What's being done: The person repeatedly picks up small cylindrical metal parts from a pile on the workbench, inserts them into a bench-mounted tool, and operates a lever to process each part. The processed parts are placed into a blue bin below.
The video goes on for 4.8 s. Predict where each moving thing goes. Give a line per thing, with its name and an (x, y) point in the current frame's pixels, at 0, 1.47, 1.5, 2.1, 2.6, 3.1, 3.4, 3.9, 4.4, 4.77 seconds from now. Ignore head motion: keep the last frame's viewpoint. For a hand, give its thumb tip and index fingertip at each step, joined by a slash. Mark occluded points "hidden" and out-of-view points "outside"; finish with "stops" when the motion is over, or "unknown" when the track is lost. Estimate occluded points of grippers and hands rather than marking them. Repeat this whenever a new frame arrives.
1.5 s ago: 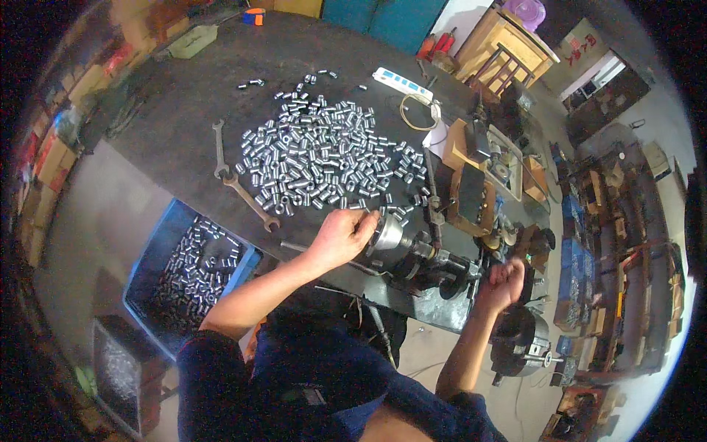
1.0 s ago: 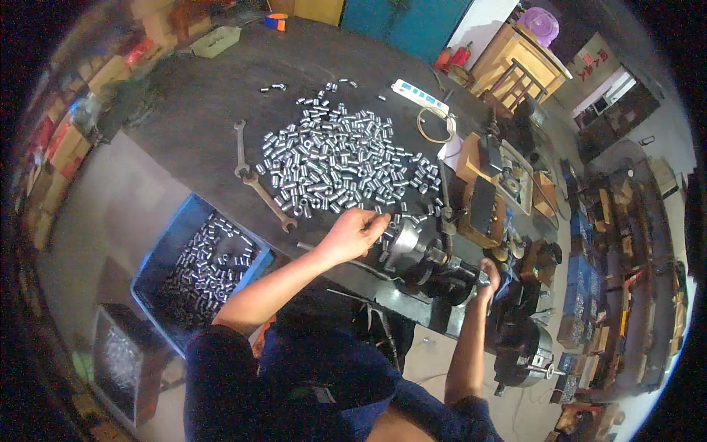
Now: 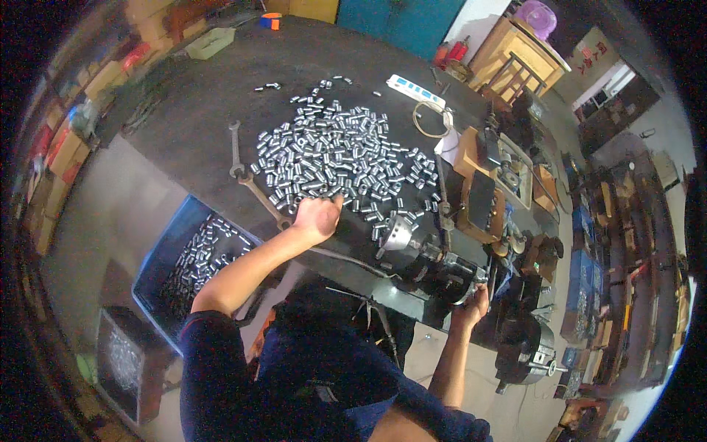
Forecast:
black crank handle of bench tool: (479, 284) (484, 285) (483, 284) (487, 270) (480, 289) (481, 304) (481, 287) stops
small cylindrical metal part: (338, 200) (389, 226) (390, 227) (388, 224) (381, 225) (238, 240) hidden hidden hidden hidden
small cylindrical metal part: hidden hidden hidden hidden hidden hidden hidden (369, 217) (363, 220) (383, 225)
left hand: (334, 215)/(332, 205) (389, 223)/(384, 228) (388, 223)/(383, 227) (389, 221)/(382, 226) (384, 216)/(370, 233) (242, 239)/(233, 247) (300, 230)/(300, 224) (359, 235)/(371, 220) (367, 230)/(367, 225) (384, 228)/(388, 224)
right hand: (484, 286)/(479, 286) (491, 270)/(485, 269) (486, 276)/(480, 276) (503, 249)/(494, 250) (489, 293)/(479, 290) (516, 311)/(504, 309) (485, 284)/(480, 280) (481, 294)/(477, 291) stops

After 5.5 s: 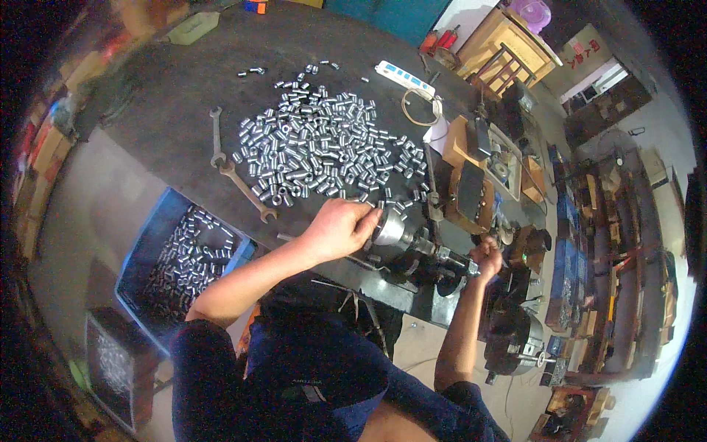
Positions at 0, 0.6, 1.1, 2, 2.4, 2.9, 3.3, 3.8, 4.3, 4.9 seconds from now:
black crank handle of bench tool: (476, 261) (466, 293) (479, 273) (467, 290) (474, 271) (470, 279) (470, 277) (461, 294) (447, 266) (476, 273)
small cylindrical metal part: (377, 217) (373, 220) (370, 218) (204, 251) hidden hidden hidden hidden hidden hidden
small cylindrical metal part: hidden hidden hidden hidden (363, 221) (364, 216) (371, 218) (366, 214) (357, 207) (347, 204)
left hand: (378, 216)/(369, 220) (376, 220)/(364, 226) (371, 213)/(361, 230) (206, 250)/(200, 253) (353, 239)/(360, 226) (356, 218)/(361, 211) (371, 220)/(375, 217) (362, 219)/(370, 210) (359, 205)/(359, 199) (353, 199)/(353, 215)
right hand: (493, 242)/(486, 240) (495, 295)/(484, 297) (519, 260)/(508, 260) (497, 304)/(483, 300) (474, 269)/(469, 261) (472, 277)/(467, 270) (471, 282)/(467, 278) (488, 285)/(482, 280) (460, 260)/(457, 256) (495, 257)/(495, 252)

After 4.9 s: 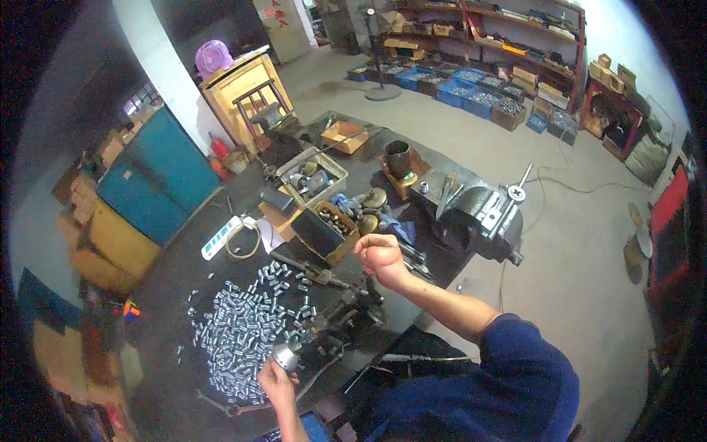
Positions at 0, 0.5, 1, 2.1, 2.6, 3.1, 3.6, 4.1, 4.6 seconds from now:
black crank handle of bench tool: (370, 278) (373, 288) (400, 299) (393, 269) (395, 265) (398, 284) (387, 277) stops
left hand: (271, 358)/(286, 360) (271, 359)/(284, 363) (280, 359)/(292, 371) (306, 358)/(299, 353) (287, 357)/(288, 350) stops
right hand: (362, 253)/(357, 253) (373, 272)/(370, 275) (416, 264)/(411, 274) (402, 264)/(397, 269) (403, 262)/(400, 269) (406, 257)/(402, 266) (386, 238)/(383, 249) (384, 235)/(380, 249) (378, 235)/(375, 249)

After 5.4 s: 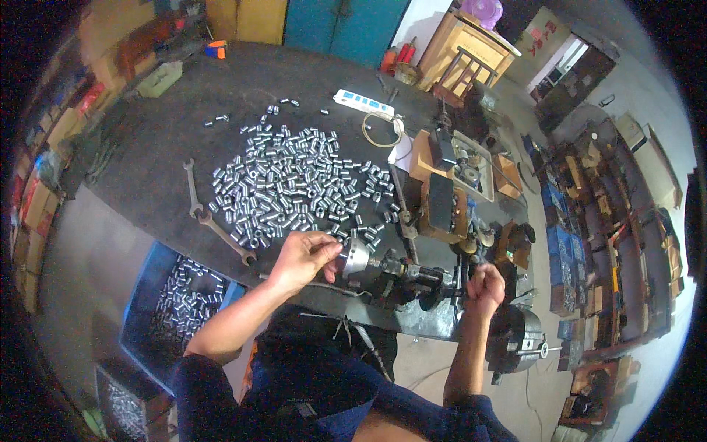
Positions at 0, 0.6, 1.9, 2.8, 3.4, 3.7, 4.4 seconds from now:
black crank handle of bench tool: (461, 291) (461, 290) (463, 275) (454, 290) (456, 270) (456, 269) (443, 311)
right hand: (493, 268)/(482, 269) (497, 271)/(485, 274) (491, 249)/(481, 248) (463, 297)/(455, 297) (471, 244)/(464, 245) (465, 244)/(456, 247) (475, 301)/(462, 301)

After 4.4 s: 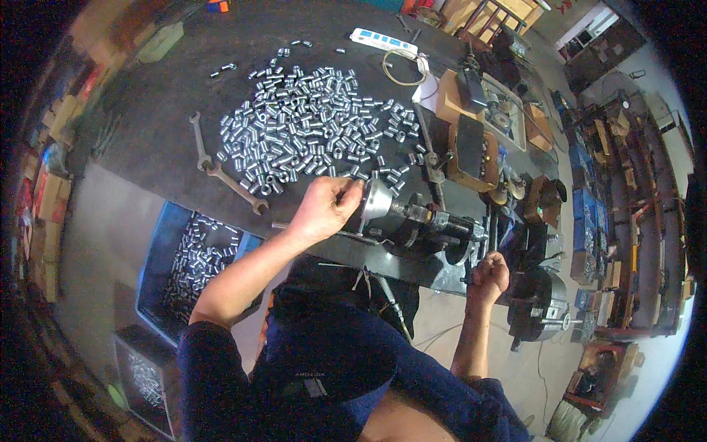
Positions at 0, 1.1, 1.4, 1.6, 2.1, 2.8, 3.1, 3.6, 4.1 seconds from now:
black crank handle of bench tool: (470, 265) (479, 240) (477, 242) (478, 242) (475, 242) (484, 242) (481, 248) (484, 262) (492, 231)
small cylindrical metal part: (360, 192) (228, 229) hidden hidden hidden hidden hidden hidden hidden
left hand: (360, 185)/(348, 203) (231, 224)/(232, 244) (206, 271)/(200, 276) (231, 232)/(230, 226) (366, 221)/(359, 212) (359, 197)/(362, 186) stops
right hand: (503, 258)/(490, 257) (490, 235)/(481, 232) (490, 241)/(481, 238) (490, 242)/(482, 241) (488, 246)/(479, 245) (490, 246)/(483, 244) (494, 255)/(484, 253) (522, 251)/(506, 253) (526, 202)/(516, 198)

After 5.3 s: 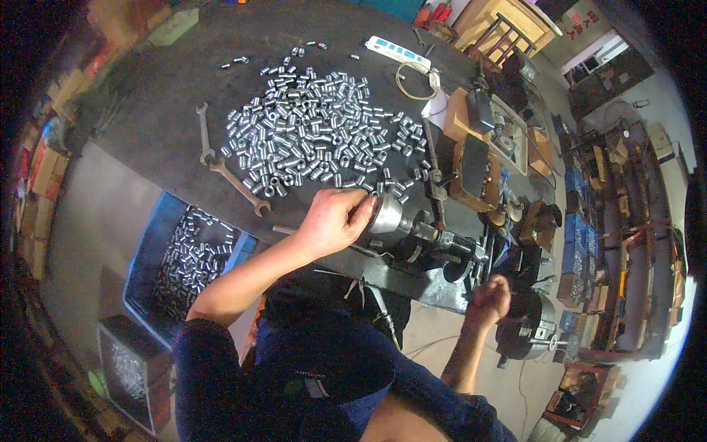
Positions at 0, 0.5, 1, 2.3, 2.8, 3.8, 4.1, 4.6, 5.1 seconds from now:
black crank handle of bench tool: (475, 278) (489, 262) (483, 245) (479, 263) (482, 260) (475, 275) (485, 275) (476, 263) (481, 260)
small cylindrical metal part: (371, 203) (365, 205) (251, 215) hidden hidden hidden hidden hidden hidden
left hand: (373, 203)/(357, 211) (365, 196)/(350, 204) (243, 206)/(238, 216) (358, 229)/(360, 220) (355, 199)/(364, 188) (368, 209)/(373, 204) (368, 213)/(375, 204) (373, 212)/(375, 202) (374, 213)/(380, 210)
right hand: (508, 284)/(493, 284) (529, 250)/(519, 247) (502, 225)/(494, 221) (483, 262)/(476, 262) (482, 263)/(476, 261) (494, 278)/(485, 276) (528, 255)/(513, 260) (487, 260)/(477, 258) (484, 260)/(475, 253)

